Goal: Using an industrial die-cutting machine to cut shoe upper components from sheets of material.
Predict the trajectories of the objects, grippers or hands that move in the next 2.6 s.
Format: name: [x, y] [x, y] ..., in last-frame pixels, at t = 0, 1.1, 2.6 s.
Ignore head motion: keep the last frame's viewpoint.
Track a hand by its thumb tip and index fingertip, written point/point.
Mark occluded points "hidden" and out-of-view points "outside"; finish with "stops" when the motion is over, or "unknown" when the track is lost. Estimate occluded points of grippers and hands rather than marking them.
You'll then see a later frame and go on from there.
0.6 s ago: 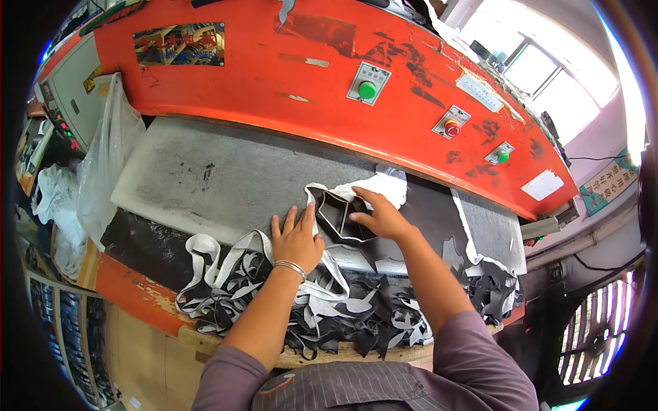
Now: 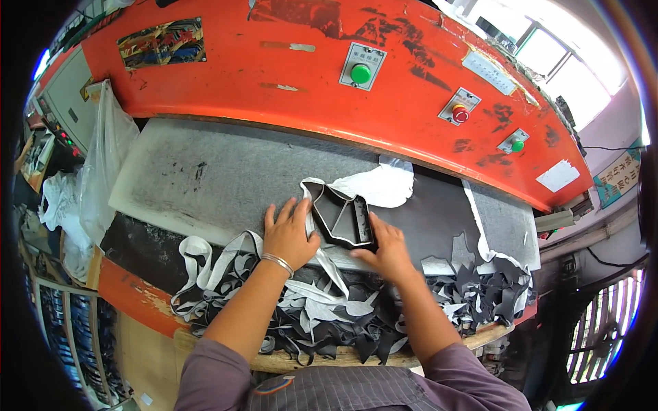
left hand: [310, 233]/[305, 202] [311, 233]/[303, 209] [307, 214]/[306, 209]
right hand: [354, 253]/[374, 216] [365, 207]/[368, 209] [357, 249]/[368, 223]

